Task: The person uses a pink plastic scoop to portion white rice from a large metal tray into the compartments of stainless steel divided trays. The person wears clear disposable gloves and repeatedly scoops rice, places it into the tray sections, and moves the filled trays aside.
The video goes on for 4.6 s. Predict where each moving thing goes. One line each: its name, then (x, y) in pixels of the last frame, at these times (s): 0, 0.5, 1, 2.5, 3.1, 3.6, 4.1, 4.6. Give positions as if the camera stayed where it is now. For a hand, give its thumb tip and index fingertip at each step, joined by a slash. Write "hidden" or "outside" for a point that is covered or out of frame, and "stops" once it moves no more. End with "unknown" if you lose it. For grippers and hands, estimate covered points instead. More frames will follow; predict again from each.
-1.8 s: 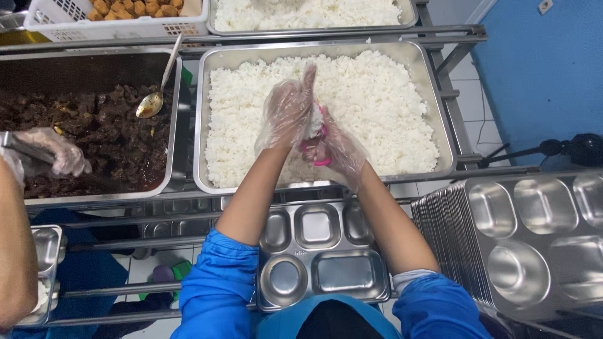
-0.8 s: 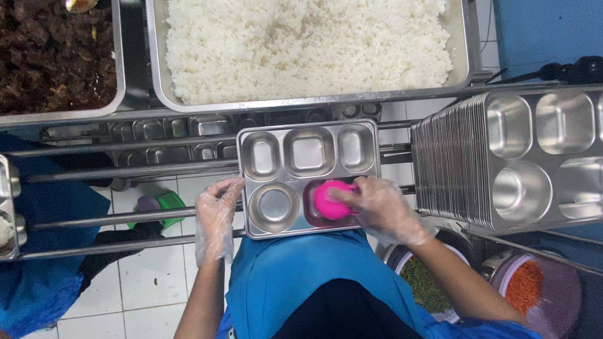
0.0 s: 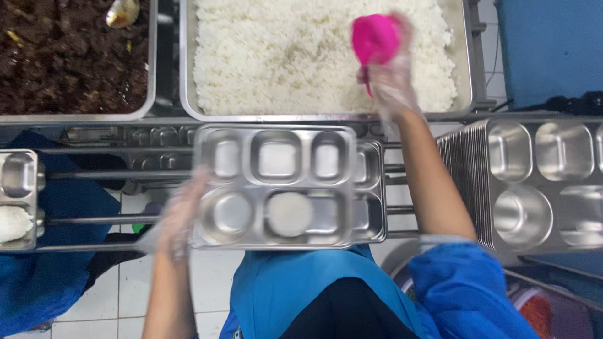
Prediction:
pink plastic scoop: (375, 40) (316, 69) (337, 102) (324, 18) (323, 55) (325, 22) (330, 22) (292, 33)
steel divided tray: (275, 186) (191, 214) (2, 175) stops
molded white rice portion: (289, 214) (205, 235) outside stops
molded white rice portion: hidden hidden (335, 99) (324, 4) (328, 7) (332, 9) (328, 14) (291, 23)
left hand: (201, 178)/(200, 179) (129, 201)/(137, 219) (266, 148)/(238, 82) outside (334, 14)/(335, 1) outside outside outside/(285, 11)
right hand: (370, 67)/(396, 18) (314, 88)/(302, 77) (331, 85)/(320, 85) (320, 1)/(323, 6) (346, 5)/(315, 3) outside/(316, 10) (328, 1)/(325, 7) (332, 7)/outside

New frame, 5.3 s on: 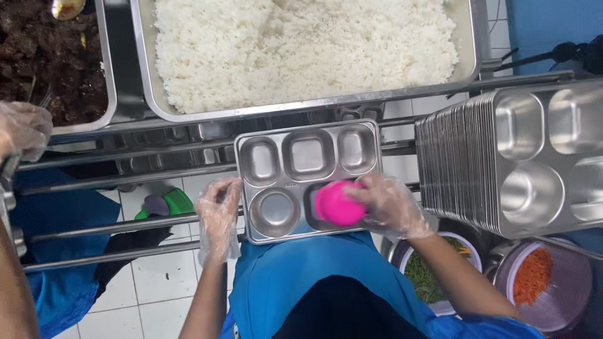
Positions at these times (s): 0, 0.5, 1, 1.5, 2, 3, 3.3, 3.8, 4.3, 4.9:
pink plastic scoop: (339, 202) (394, 168) outside (277, 69) (295, 39) outside outside (280, 6) outside (297, 19)
steel divided tray: (309, 181) (311, 188) (230, 182) (184, 204) (178, 201) stops
molded white rice portion: (305, 136) (328, 207) (249, 207) (201, 221) (196, 220) stops
molded white rice portion: hidden hidden hidden hidden (293, 34) outside outside (278, 3) outside hidden
left hand: (240, 182)/(235, 178) (252, 191)/(253, 202) (150, 189)/(153, 188) (128, 207)/(109, 202) (261, 125)/(222, 52) outside outside outside outside outside
right hand: (354, 218)/(342, 186) (389, 202)/(405, 141) (290, 9)/outside (284, 91)/(264, 74) outside/(279, 26) outside outside outside outside outside

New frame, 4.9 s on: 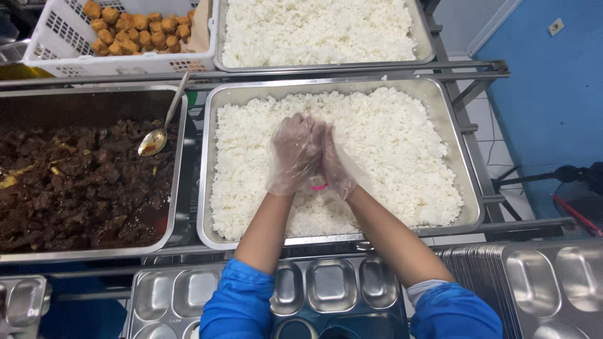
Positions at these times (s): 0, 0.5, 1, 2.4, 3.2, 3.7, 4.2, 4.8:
pink plastic scoop: (318, 165) (307, 158) (343, 154) (375, 166) (384, 262) outside (394, 170) (300, 143)
steel divided tray: (334, 309) (334, 309) (334, 309) (334, 309) (334, 309) (334, 309) (330, 300) (196, 335)
molded white rice portion: hidden hidden (343, 156) (376, 171) (381, 264) outside (354, 326) outside
left hand: (322, 131)/(317, 127) (285, 114)/(284, 131) (259, 218)/(240, 199) (274, 319)/(266, 305) (267, 313)/(264, 304) (265, 312)/(267, 306) (259, 294)/(265, 290) (128, 319)/(137, 324)
right hand: (331, 128)/(302, 127) (298, 140)/(300, 145) (356, 167)/(329, 157) (378, 184)/(365, 177) (392, 286)/(380, 266) outside/(378, 321) (379, 187)/(407, 159) (294, 157)/(299, 133)

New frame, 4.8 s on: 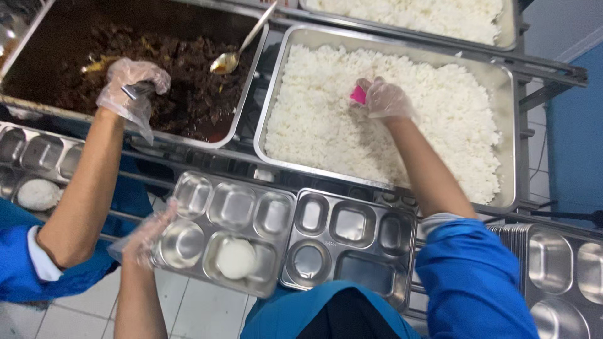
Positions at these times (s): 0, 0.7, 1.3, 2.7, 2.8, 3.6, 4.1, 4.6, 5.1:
pink plastic scoop: (360, 94) (368, 152) (361, 115) (365, 101) (365, 99) (366, 101) (373, 93) (364, 105) (370, 118)
steel divided tray: (224, 234) (203, 215) stops
molded white rice portion: (236, 258) (216, 234) stops
molded white rice portion: hidden (359, 152) hidden (369, 96) (369, 92) (369, 96) (375, 87) (367, 93) (375, 113)
left hand: (175, 200)/(177, 211) (303, 192)/(301, 134) (388, 82)/(386, 61) (360, 95)/(368, 70) (365, 89)/(364, 63) (369, 79)/(375, 80) (368, 70)/(372, 64) (372, 69)/(373, 64) (368, 91)/(373, 89)
right hand: (350, 106)/(361, 85) (351, 131)/(357, 145) (373, 84)/(349, 85) (373, 83)/(359, 86) (379, 85)/(368, 79) (381, 76)/(363, 84) (377, 82)/(367, 78) (379, 87)/(363, 93) (389, 92)/(367, 95)

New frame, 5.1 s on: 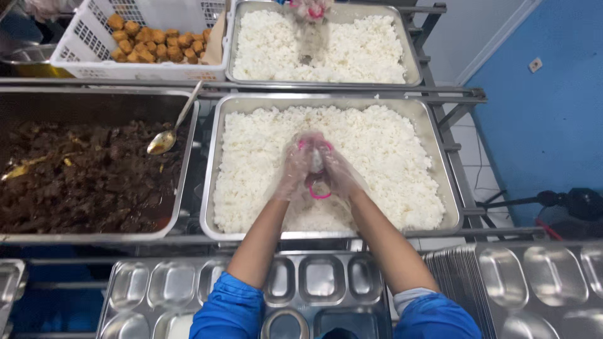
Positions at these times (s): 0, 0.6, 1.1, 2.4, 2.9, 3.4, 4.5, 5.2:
pink plastic scoop: (316, 162) (352, 221) (348, 325) (249, 289) (332, 117) (300, 170) (309, 160) (317, 138)
steel divided tray: (170, 309) (170, 309) (170, 309) (85, 301) (75, 281) (75, 281) hidden hidden
steel divided tray: (323, 303) (323, 303) (323, 303) (200, 299) (50, 293) stops
molded white rice portion: (181, 329) (181, 329) (181, 329) (103, 323) (83, 299) (83, 299) hidden hidden
molded white rice portion: (316, 160) (352, 223) hidden (219, 328) (61, 313) stops
left hand: (308, 137)/(313, 133) (293, 207)/(297, 194) (258, 301)/(258, 296) (139, 286)/(137, 293) (140, 280)/(130, 282) (308, 224)/(280, 170) (310, 114)/(297, 92) (318, 123)/(318, 119)
right hand: (324, 139)/(307, 143) (364, 222)/(340, 220) outside/(347, 317) (258, 306)/(254, 269) (324, 128)/(330, 101) (293, 179)/(292, 166) (308, 130)/(306, 123) (318, 127)/(306, 123)

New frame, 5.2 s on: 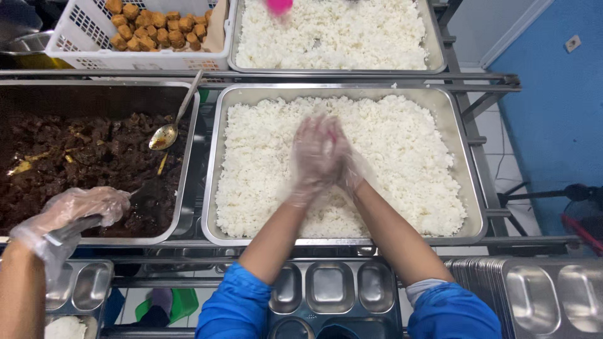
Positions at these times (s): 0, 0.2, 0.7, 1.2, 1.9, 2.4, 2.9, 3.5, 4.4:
pink plastic scoop: (329, 146) (327, 154) (318, 142) (328, 143) (322, 143) (318, 143) (335, 155) (358, 330) (410, 321)
molded white rice portion: hidden hidden (322, 141) (326, 143) (321, 142) (317, 141) (334, 151) (342, 221) (355, 336)
left hand: (331, 132)/(331, 127) (329, 127)/(327, 131) (312, 119)/(318, 112) (326, 124)/(330, 112) (311, 117)/(323, 113) (310, 125)/(299, 116) (273, 147)/(285, 133) (269, 302)/(268, 296) (278, 305)/(273, 324)
right hand: (331, 133)/(316, 127) (337, 132)/(315, 128) (328, 127)/(311, 133) (330, 124)/(316, 126) (337, 125)/(318, 128) (324, 132)/(320, 134) (357, 146)/(325, 151) (380, 332)/(357, 318) (395, 335)/(408, 301)

